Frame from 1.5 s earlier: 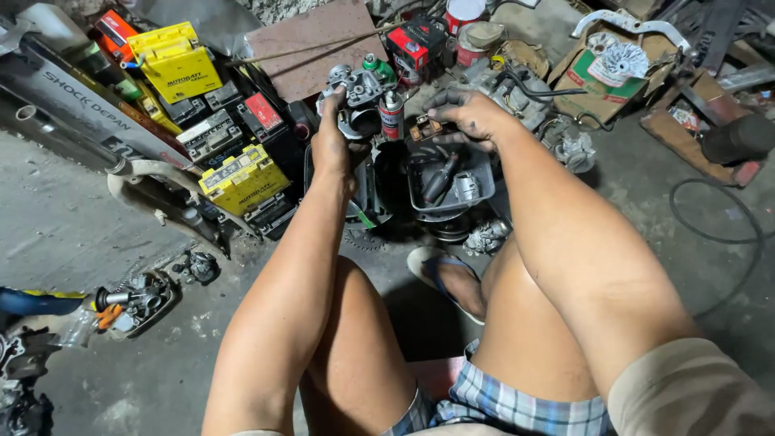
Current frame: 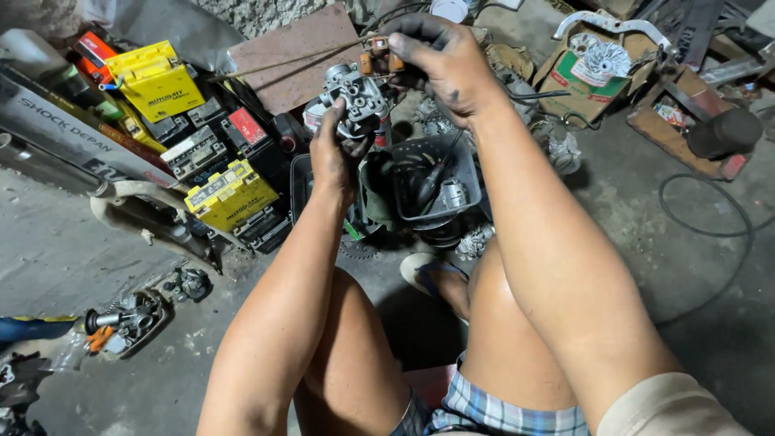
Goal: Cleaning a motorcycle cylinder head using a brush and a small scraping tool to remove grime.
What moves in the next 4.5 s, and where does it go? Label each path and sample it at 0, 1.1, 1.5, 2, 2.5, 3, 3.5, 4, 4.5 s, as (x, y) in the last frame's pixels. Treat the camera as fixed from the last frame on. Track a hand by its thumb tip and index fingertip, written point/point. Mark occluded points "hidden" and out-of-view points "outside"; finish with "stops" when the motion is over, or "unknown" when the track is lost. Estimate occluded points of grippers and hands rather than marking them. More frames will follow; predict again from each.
silver carburetor body: (354, 102) (326, 87) (309, 96) (300, 103) (296, 104) (312, 97) (316, 91) stops
orange-brown carburetor float: (380, 57) (328, 26) (310, 45) (288, 53) (297, 71) (315, 80) (324, 80) (326, 79) (334, 76)
left hand: (341, 102)/(350, 103) (330, 93)/(326, 99) (320, 95)/(294, 120) (287, 105)/(282, 125) (279, 106)/(293, 117) (313, 102)/(306, 117) (311, 106)/(315, 105) (312, 105)/(315, 107) (317, 104)/(310, 108)
right hand: (394, 43)/(392, 33) (339, 43)/(345, 6) (324, 55)/(322, 16) (304, 62)/(305, 28) (308, 81)/(307, 42) (321, 93)/(324, 56) (327, 98)/(331, 57) (327, 89)/(330, 56) (312, 81)/(336, 64)

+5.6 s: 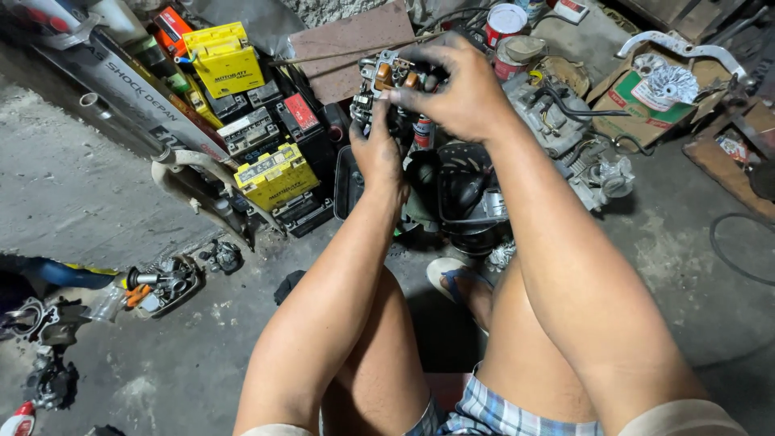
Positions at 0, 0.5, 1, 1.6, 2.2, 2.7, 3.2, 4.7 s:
silver carburetor body: (383, 87) (381, 84) (381, 85) (384, 84) (395, 88) (425, 84) (454, 83) (443, 79)
orange-brown carburetor float: (396, 76) (393, 75) (393, 75) (396, 75) (402, 78) (431, 73) (459, 73) (449, 66)
left hand: (382, 96)/(367, 109) (377, 94)/(359, 113) (377, 95)/(363, 112) (381, 95)/(373, 101) (390, 92)/(374, 111) (418, 92)/(409, 108) (445, 90)/(438, 102) (436, 82)/(427, 93)
right hand: (390, 98)/(400, 53) (399, 100)/(401, 45) (397, 94)/(397, 46) (402, 98)/(403, 47) (420, 72)/(426, 53) unknown

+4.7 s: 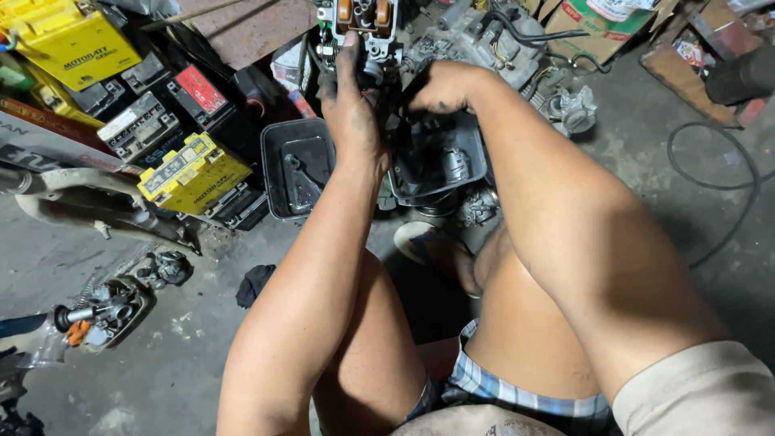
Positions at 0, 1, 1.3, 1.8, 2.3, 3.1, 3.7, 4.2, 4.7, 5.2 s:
silver carburetor body: (360, 31) (359, 36) (357, 35) (355, 35) (356, 34) (334, 38) (305, 45) (290, 53) (298, 54) (309, 53)
orange-brown carburetor float: (363, 12) (363, 16) (360, 18) (357, 18) (359, 17) (338, 23) (307, 28) (292, 36) (303, 38) (319, 38)
small metal float pin: hidden hidden hidden hidden hidden hidden (391, 56) (360, 32) outside (336, 11)
left hand: (348, 41)/(347, 50) (350, 47)/(340, 59) (346, 45)/(345, 48) (342, 47)/(345, 61) (344, 46)/(349, 55) (319, 54)/(328, 63) (287, 65)/(301, 69) (271, 71)/(280, 85) (278, 72)/(273, 83) (294, 71)/(273, 86)
right hand: (411, 107)/(437, 89) (430, 102)/(435, 88) (448, 121)/(449, 130) (450, 126)/(452, 130) (437, 131)/(440, 118) (434, 147)/(428, 141) (397, 54)/(388, 41) (368, 42)/outside outside (344, 2)/outside

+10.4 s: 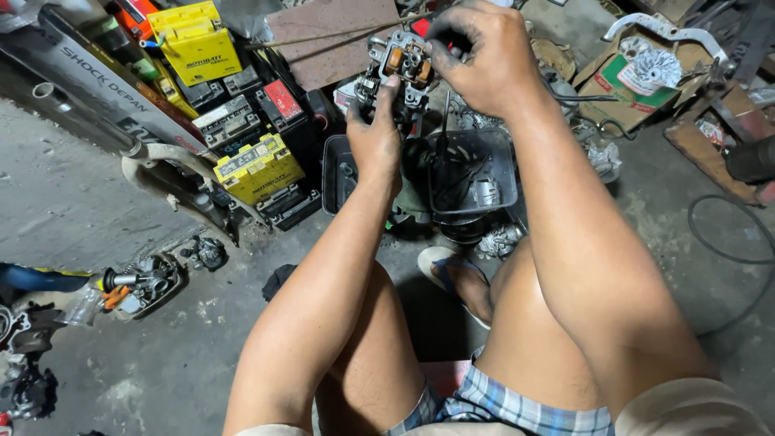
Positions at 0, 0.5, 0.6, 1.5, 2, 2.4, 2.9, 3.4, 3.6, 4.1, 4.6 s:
silver carburetor body: (400, 75) (393, 73) (392, 78) (389, 82) (378, 87) (363, 90) (353, 94) (351, 94) (349, 94) stops
orange-brown carburetor float: (409, 65) (405, 64) (402, 68) (402, 73) (396, 80) (382, 86) (369, 89) stops
small metal float pin: (425, 44) (421, 43) (421, 43) (422, 44) (414, 55) (397, 55) (387, 57) (379, 62) (380, 57) (373, 59) (370, 59)
left hand: (391, 80)/(359, 99) (386, 78)/(350, 99) (385, 78)/(350, 99) (391, 87)/(356, 98) (390, 88)/(337, 95) (366, 98)/(329, 100) (352, 102)/(323, 107) (361, 95)/(326, 102) (348, 99)/(319, 107) stops
right hand: (431, 43)/(431, 33) (428, 46)/(431, 40) (424, 51)/(430, 41) (428, 53)/(426, 36) (421, 60)/(420, 46) (404, 60)/(400, 46) (394, 55)/(387, 44) (391, 63)/(390, 55) (391, 58)/(388, 47) (383, 59)/(385, 57) (383, 57)/(384, 53)

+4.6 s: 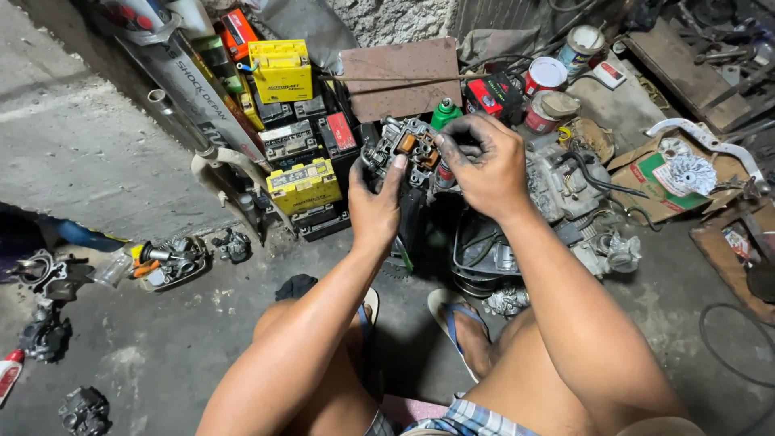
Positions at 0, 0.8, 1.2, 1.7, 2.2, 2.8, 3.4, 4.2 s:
silver carburetor body: (401, 151) (397, 154) (398, 153) (398, 152) (396, 150) (388, 152) (382, 137) (367, 140)
orange-brown carburetor float: (418, 150) (412, 153) (414, 152) (413, 151) (411, 147) (412, 147) (396, 133) (376, 136)
left hand: (405, 157)/(374, 153) (401, 156)/(373, 155) (404, 156)/(373, 154) (399, 156)/(372, 157) (397, 153)/(370, 154) (402, 158)/(356, 148) (371, 150)/(348, 147) (344, 149)/(334, 156)
right hand: (443, 135)/(445, 132) (438, 135)/(438, 132) (438, 139)/(438, 137) (437, 140)/(434, 133) (439, 136)/(434, 132) (438, 132)/(438, 134) (472, 113)/(470, 112) (468, 201)/(490, 199)

